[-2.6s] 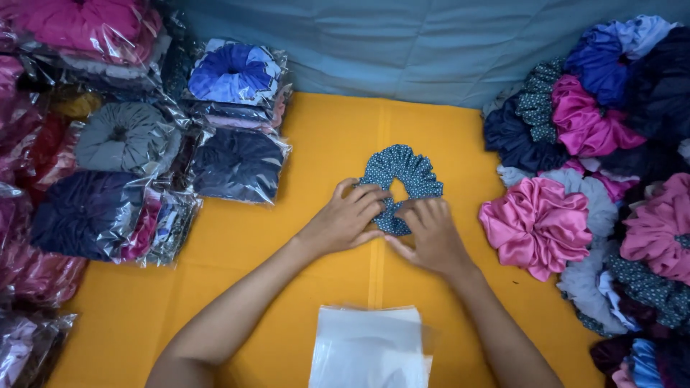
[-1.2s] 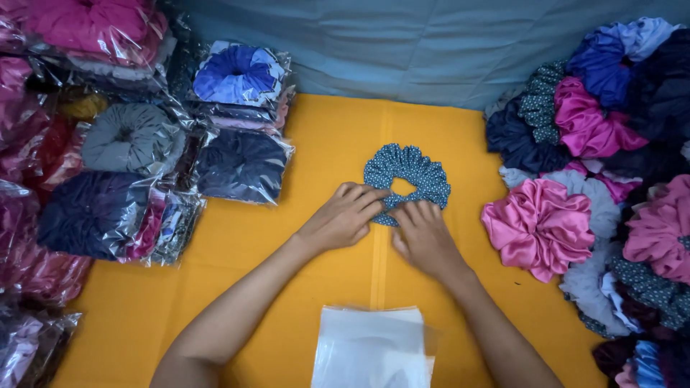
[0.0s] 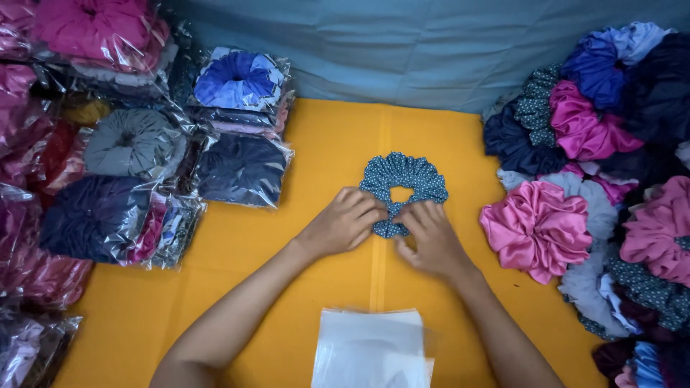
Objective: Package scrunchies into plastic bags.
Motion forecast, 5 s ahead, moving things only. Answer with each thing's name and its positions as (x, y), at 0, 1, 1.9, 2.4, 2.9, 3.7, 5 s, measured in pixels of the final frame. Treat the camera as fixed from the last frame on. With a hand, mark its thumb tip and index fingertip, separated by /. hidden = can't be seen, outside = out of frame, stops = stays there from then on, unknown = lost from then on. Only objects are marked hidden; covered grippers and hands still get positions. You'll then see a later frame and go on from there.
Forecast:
teal polka-dot scrunchie: (402, 193) (402, 193) (408, 196) (404, 197) (401, 196) (413, 220) (467, 221)
clear plastic bag: hidden hidden hidden hidden hidden (405, 341) (393, 187)
left hand: (374, 221)/(382, 217) (367, 221)/(372, 207) (372, 217)/(376, 214) (374, 226)/(382, 214) (360, 319)/(380, 287) (378, 299)/(379, 300) (372, 169)/(380, 162)
right hand: (398, 237)/(399, 222) (406, 229)/(401, 223) (420, 218)/(417, 225) (400, 235)/(401, 220) (425, 218)/(414, 212) (406, 215)/(391, 210) (480, 222)/(483, 198)

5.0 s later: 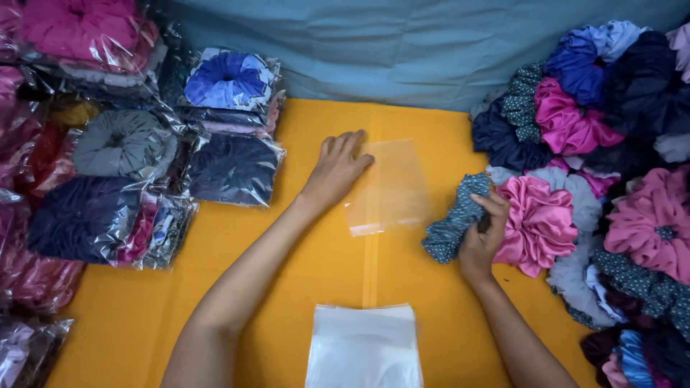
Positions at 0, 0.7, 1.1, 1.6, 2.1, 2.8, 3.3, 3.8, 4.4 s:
teal polka-dot scrunchie: (457, 219) (413, 241) (413, 243) (411, 248) (395, 247) (400, 220) (396, 202) (397, 201) (388, 189)
clear plastic bag: (385, 186) (381, 181) (379, 180) (386, 181) (389, 181) (385, 179) (388, 173) stops
left hand: (363, 169)/(371, 162) (377, 222)/(374, 216) (375, 208)/(372, 203) (375, 208)/(387, 203) (371, 211)/(396, 197) (361, 218)/(397, 203) (357, 210)/(395, 187) (356, 203)/(364, 178) (356, 202)/(361, 173)
right hand: (469, 220)/(471, 196) (410, 234)/(395, 227) (410, 236)/(394, 230) (405, 241)/(389, 239) (392, 238)/(381, 230) (402, 205)/(404, 176) (400, 184)/(412, 165) (388, 221)/(379, 196) (377, 202)/(376, 171)

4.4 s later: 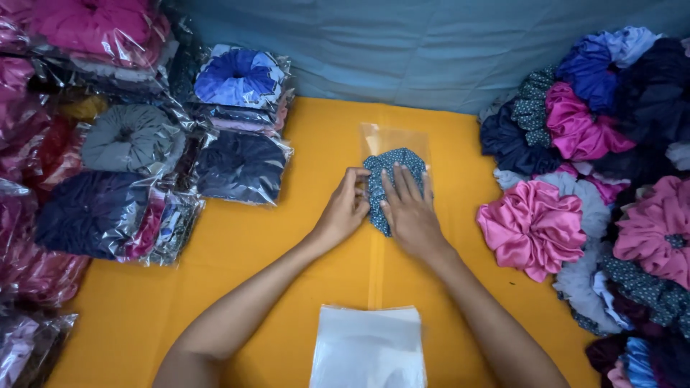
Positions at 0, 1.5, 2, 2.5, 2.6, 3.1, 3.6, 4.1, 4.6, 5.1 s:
teal polka-dot scrunchie: (395, 190) (399, 179) (396, 171) stops
left hand: (362, 203)/(368, 173) (386, 256)/(384, 230) (382, 252)/(386, 226) (379, 251)/(386, 225) (380, 251)/(387, 225) (385, 256)/(386, 225) (380, 256)/(385, 227) (389, 268)/(382, 239) (413, 174)/(420, 162) (413, 176)/(421, 160)
right hand: (383, 202)/(383, 172) (384, 201)/(375, 172) (380, 183)/(373, 153) (386, 182)/(383, 152) (386, 189)/(383, 159) (376, 205)/(372, 173) (374, 200)/(370, 176) (369, 203)/(363, 173) (368, 208)/(364, 189) (373, 221)/(378, 196)

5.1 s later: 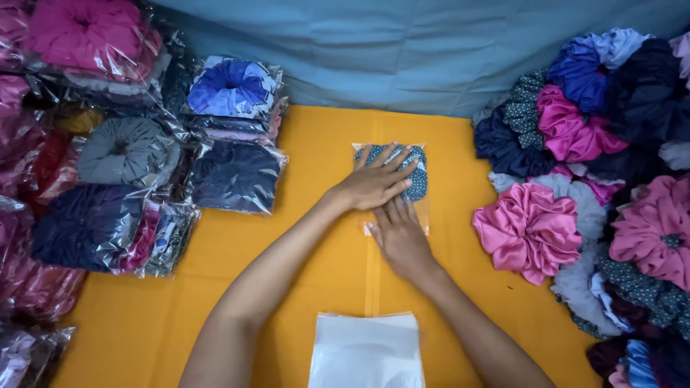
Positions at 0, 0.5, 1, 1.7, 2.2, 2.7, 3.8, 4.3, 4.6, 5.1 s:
clear plastic bag: (391, 185) (392, 185) (392, 184) (392, 185) (391, 184) (391, 178) (394, 172) stops
left hand: (408, 181)/(416, 164) (408, 195)/(419, 174) (403, 193)/(418, 180) (402, 199)/(419, 182) (401, 199)/(419, 181) (398, 204)/(415, 186) (368, 198)/(367, 197) (368, 194)/(371, 188) (368, 194)/(375, 187) (367, 201)/(373, 180)
right hand: (370, 225)/(374, 200) (367, 229)/(376, 202) (378, 242)/(378, 216) (433, 208)/(433, 193) (429, 215)/(424, 211) (424, 206)/(427, 202) (427, 193)/(431, 189) (428, 196)/(423, 191) (428, 195)/(421, 181) (423, 211)/(421, 178)

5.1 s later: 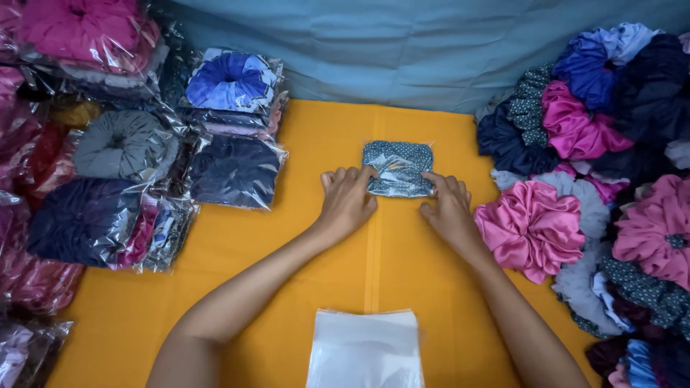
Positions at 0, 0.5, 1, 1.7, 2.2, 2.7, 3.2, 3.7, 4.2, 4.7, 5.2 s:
teal polka-dot scrunchie: (398, 169) (402, 163) (394, 197) stops
clear plastic bag: (398, 169) (402, 163) (394, 197) stops
left hand: (368, 199)/(374, 178) (378, 170)/(373, 161) (373, 182)/(352, 160) (393, 191)/(383, 161) (395, 193)/(383, 162) (394, 191)/(383, 162) (393, 191)/(382, 163) (391, 192)/(384, 164) (375, 187)/(373, 168) (362, 179)/(360, 159) (365, 177)/(358, 157)
right hand: (425, 209)/(423, 176) (431, 176)/(430, 161) (425, 180)/(432, 178) (422, 179)/(434, 174) (402, 198)/(407, 168) (401, 198)/(408, 167) (400, 198)/(406, 169) (401, 197)/(407, 168) (401, 198)/(406, 167) (412, 201)/(416, 163) (415, 198)/(423, 169)

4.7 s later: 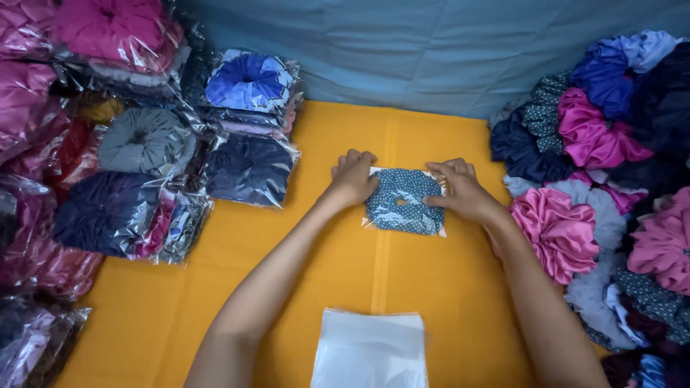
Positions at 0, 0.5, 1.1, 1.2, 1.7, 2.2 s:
teal polka-dot scrunchie: (404, 200) (405, 201) (327, 189) (305, 185) (254, 174) (237, 173)
clear plastic bag: (404, 200) (405, 201) (327, 189) (305, 185) (254, 174) (237, 173)
left hand: (373, 182)/(372, 161) (377, 180)/(370, 160) (297, 182)/(291, 155) (272, 178)/(267, 157) (223, 164)/(219, 152) (275, 221)/(259, 160)
right hand: (424, 205)/(429, 167) (427, 202)/(436, 173) (350, 189)/(358, 158) (327, 186)/(337, 157) (274, 172)/(293, 146) (279, 163)/(296, 146)

